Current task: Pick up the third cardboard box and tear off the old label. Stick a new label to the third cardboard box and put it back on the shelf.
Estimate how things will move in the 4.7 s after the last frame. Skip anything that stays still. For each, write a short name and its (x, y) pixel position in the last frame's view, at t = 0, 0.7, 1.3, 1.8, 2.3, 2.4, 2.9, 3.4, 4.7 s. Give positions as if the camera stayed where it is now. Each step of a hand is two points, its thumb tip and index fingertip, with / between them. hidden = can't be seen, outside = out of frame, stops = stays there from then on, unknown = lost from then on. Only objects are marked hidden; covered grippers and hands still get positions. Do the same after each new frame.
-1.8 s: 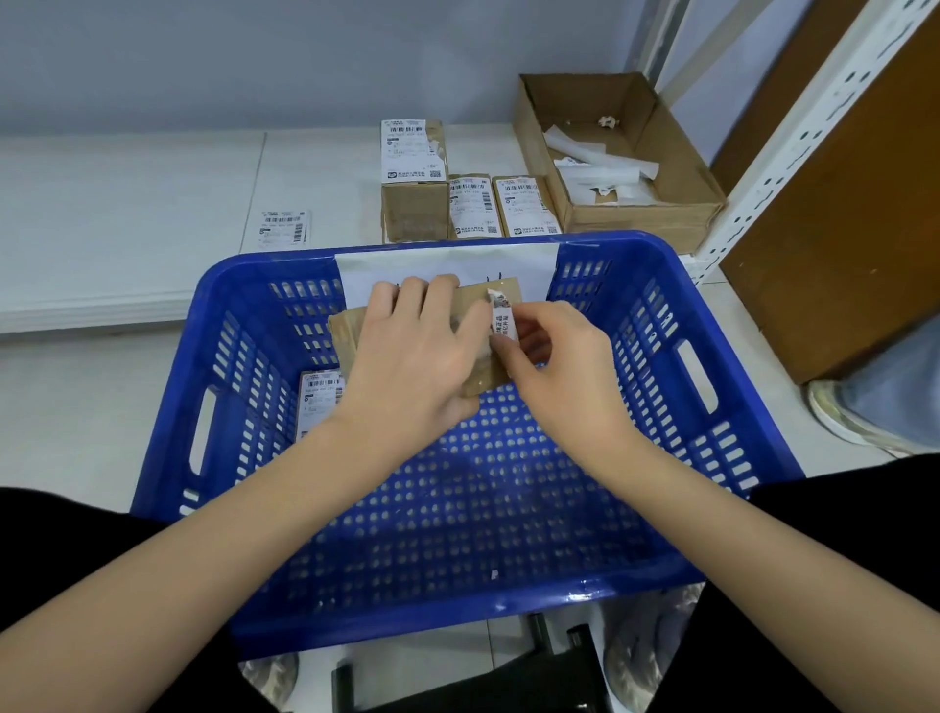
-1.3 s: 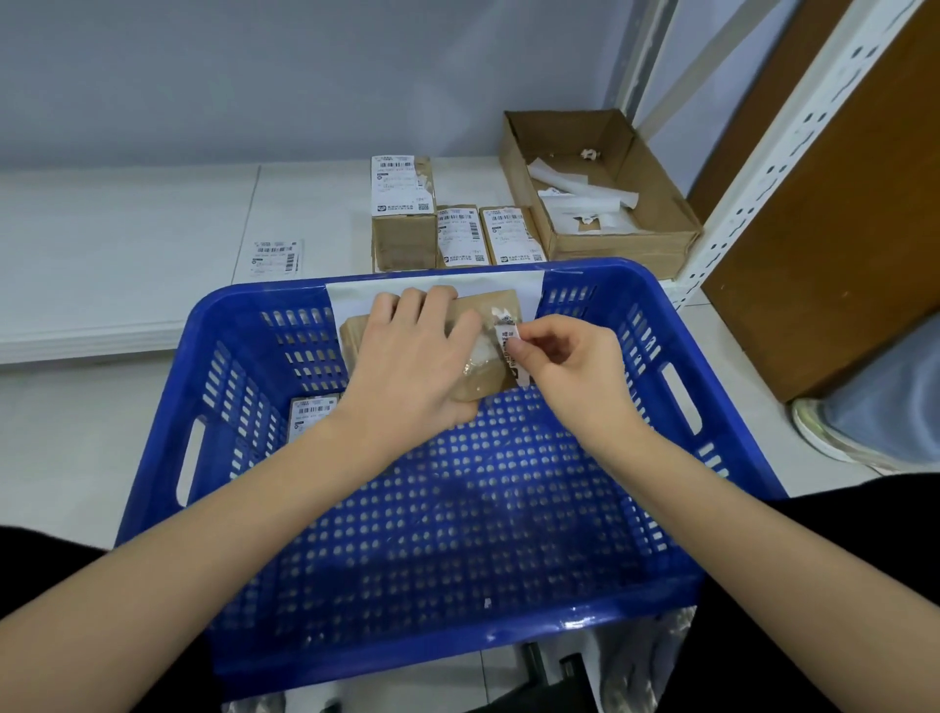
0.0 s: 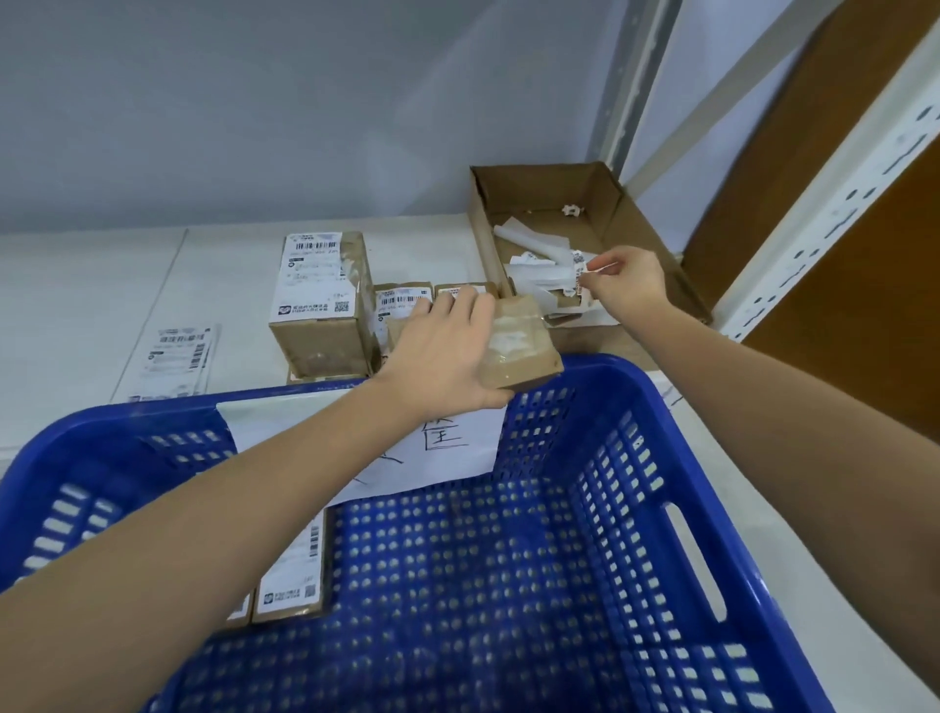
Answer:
small taped brown cardboard box: (482, 344) (467, 360) (450, 390) (403, 425) (310, 470) (297, 478) (196, 469) (131, 332) (197, 303)
torn old label scrap: (577, 271) (554, 299) hidden hidden hidden hidden hidden hidden hidden
new white shipping label: (176, 362) (176, 362) (176, 362) (176, 362) (176, 362) (176, 362) (176, 362) (176, 362) (148, 350)
left hand: (517, 387)/(487, 309) (481, 414)/(469, 329) (481, 439)/(472, 341) (416, 492)/(409, 366) (275, 530)/(275, 389) (253, 538)/(263, 400) (150, 511)/(172, 357) (58, 385)/(26, 335) (149, 377)/(122, 363)
right hand: (580, 274)/(586, 264) (566, 298)/(563, 297) (501, 413)/(506, 316) (440, 492)/(426, 377) (357, 534)/(343, 398) (334, 544)/(311, 402) (225, 531)/(208, 412) (125, 393)/(172, 295) (148, 321)/(222, 266)

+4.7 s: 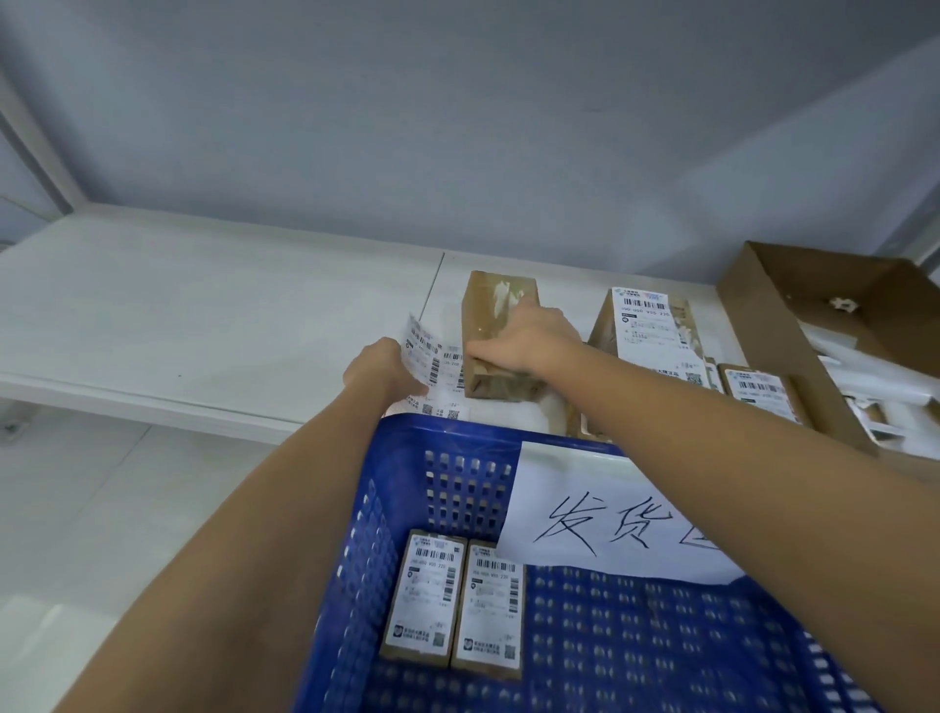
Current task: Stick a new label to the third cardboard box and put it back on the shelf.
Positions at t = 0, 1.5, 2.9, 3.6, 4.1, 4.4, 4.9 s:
small taped brown cardboard box: (499, 332) outside outside outside outside outside outside
new white shipping label: (429, 362) (844, 652) (818, 639) (811, 647) (806, 672) (822, 712) outside
left hand: (425, 387)/(401, 367) outside/(872, 699) outside/(837, 678) outside/(824, 678) outside/(818, 685) outside/(704, 608) outside
right hand: (463, 341)/(522, 300) outside outside outside outside outside outside

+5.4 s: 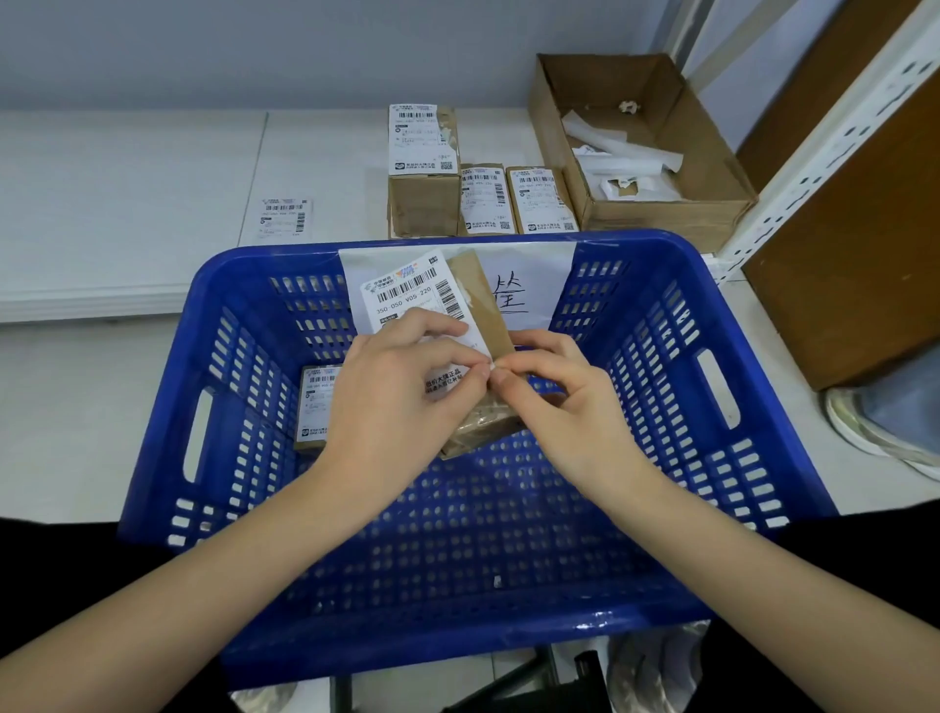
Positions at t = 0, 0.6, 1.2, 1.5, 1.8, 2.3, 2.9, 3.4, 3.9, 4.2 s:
small taped brown cardboard box: (467, 356) (470, 360) (471, 363) (469, 365) (466, 361) (473, 335) (473, 350) (483, 354) stops
new white shipping label: (427, 320) (420, 328) (422, 329) (424, 331) (426, 329) (425, 309) (440, 319) (450, 320) (454, 300) (457, 308)
left hand: (489, 361)/(498, 361) (481, 361)/(480, 363) (464, 347)/(470, 331) (482, 354)/(480, 367) (477, 357)/(426, 330) (467, 347)/(426, 319) (479, 362)/(434, 317) (481, 352)/(384, 241) (449, 352)/(475, 332) (453, 364)/(480, 337)
right hand: (487, 376)/(479, 373) (489, 370)/(482, 374) (489, 370)/(481, 371) (487, 374)/(482, 377) (488, 376)/(485, 381) (482, 375)/(488, 368) (489, 367)/(511, 333) (499, 364)/(516, 328) (496, 363)/(530, 313) (490, 371)/(529, 315)

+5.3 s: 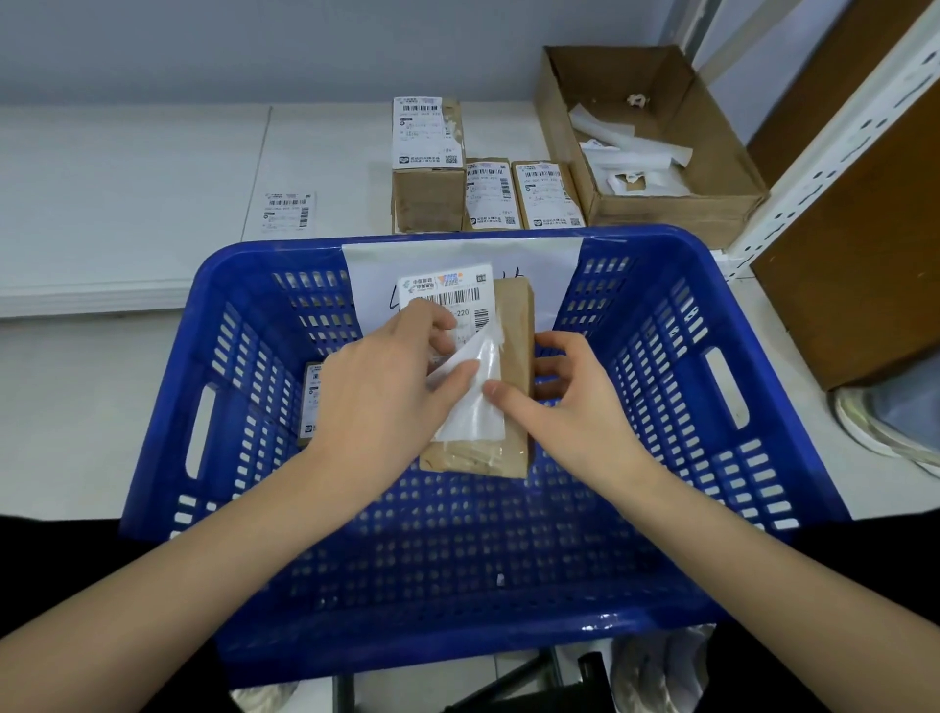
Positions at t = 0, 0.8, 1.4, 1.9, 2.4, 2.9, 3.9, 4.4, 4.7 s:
small taped brown cardboard box: (482, 378) (489, 371) (500, 375) (515, 369) (545, 381) (571, 378) (568, 367) (514, 369) (512, 373)
new white shipping label: (446, 329) (453, 330) (463, 333) (445, 335) (438, 344) (444, 340) (449, 313) (454, 319) (470, 333)
translucent label backing paper: (476, 394) (486, 369) (496, 367) (504, 351) (525, 363) (550, 358) (555, 338) (517, 332) (531, 339)
left hand: (475, 357)/(450, 327) (453, 339)/(450, 331) (461, 349)/(452, 350) (432, 331)/(420, 339) (415, 341)/(404, 345) (416, 331)/(403, 335) (419, 320)/(426, 332) (445, 337)/(478, 344) (450, 346)/(483, 352)
right hand: (483, 378)/(526, 331) (498, 366)/(530, 327) (500, 354)/(533, 328) (519, 347)/(542, 321) (549, 361)/(572, 332) (584, 355)/(598, 336) (587, 340)/(616, 295) (529, 336)/(527, 296) (502, 366)/(524, 303)

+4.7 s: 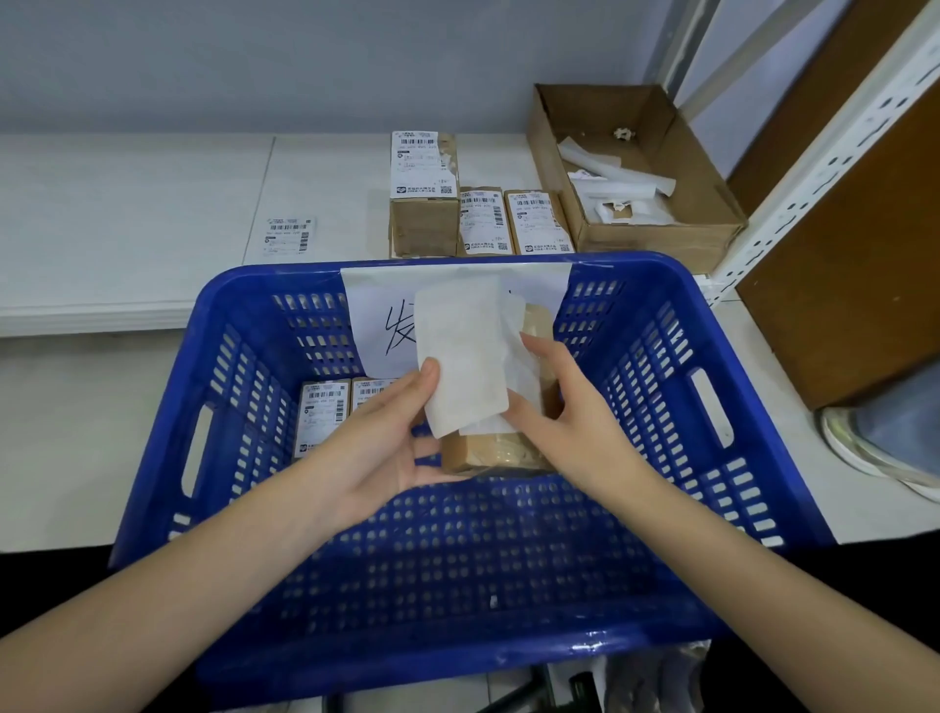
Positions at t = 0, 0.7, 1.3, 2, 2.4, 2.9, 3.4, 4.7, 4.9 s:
small taped brown cardboard box: (502, 393) (491, 386) (472, 350) (589, 189) (586, 147) (582, 149) (559, 193) (491, 374) (491, 371)
new white shipping label: (463, 354) (488, 388) (466, 354) (588, 187) (587, 145) (582, 149) (557, 189) (465, 376) (461, 373)
translucent label backing paper: (520, 360) (540, 346) (557, 334) (688, 154) (660, 180) (633, 192) (624, 198) stops
left hand: (443, 367)/(474, 372) (457, 388)/(455, 351) (439, 349)/(433, 312) (571, 181)/(550, 156) (574, 136)/(552, 115) (567, 146)/(545, 122) (542, 185)/(519, 164) (433, 375)/(439, 353) (430, 368)/(442, 357)
right hand: (492, 386)/(514, 326) (518, 382)/(516, 384) (558, 351)/(554, 347) (689, 172)/(686, 170) (672, 180)/(664, 189) (638, 197)/(632, 204) (635, 180)/(625, 189) (527, 371)/(523, 349) (524, 366)/(530, 336)

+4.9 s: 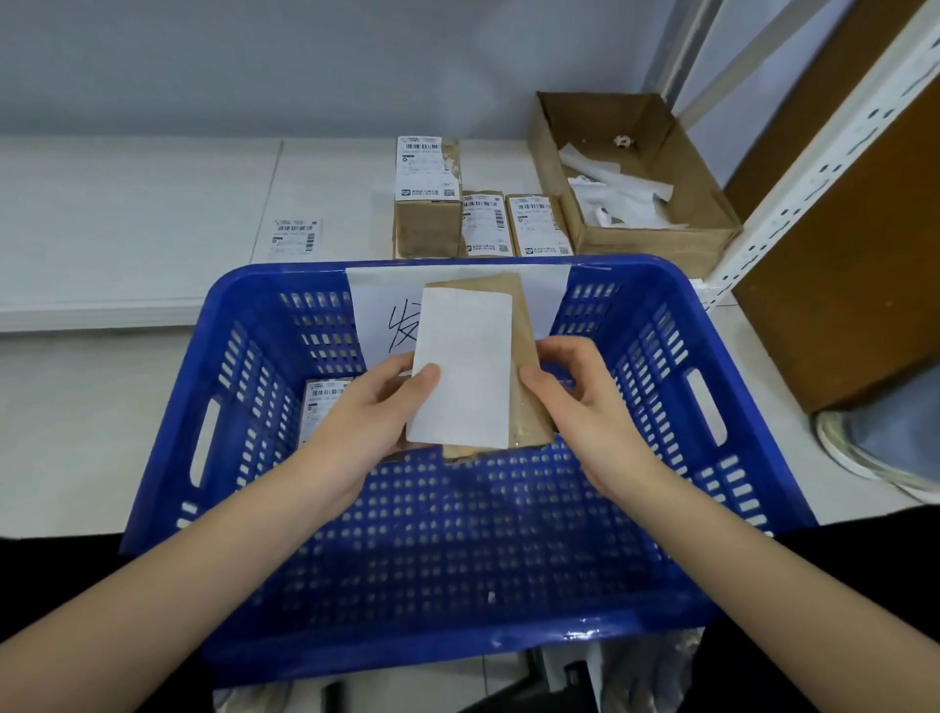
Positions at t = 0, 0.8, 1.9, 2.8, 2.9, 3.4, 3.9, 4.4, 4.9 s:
small taped brown cardboard box: (491, 366) (499, 376) (491, 337) (487, 353) (489, 352) (483, 356) (477, 370) (474, 364) (451, 372)
new white shipping label: (461, 368) (434, 347) (462, 323) (463, 354) (463, 356) (456, 362) (427, 380) (446, 332) (449, 359)
left hand: (432, 362)/(443, 352) (418, 341)/(433, 363) (433, 344)/(443, 384) (507, 392)/(420, 320) (475, 362)/(401, 302) (435, 360)/(420, 363) (417, 369)/(405, 379) (423, 343)/(435, 353) (422, 360)/(427, 366)
right hand: (522, 361)/(528, 333) (516, 375)/(491, 367) (487, 340)/(484, 323) (489, 353)/(481, 352) (490, 350)/(483, 349) (486, 370)/(474, 355) (480, 389)/(466, 360) (485, 391)/(497, 334) (507, 366)/(481, 379)

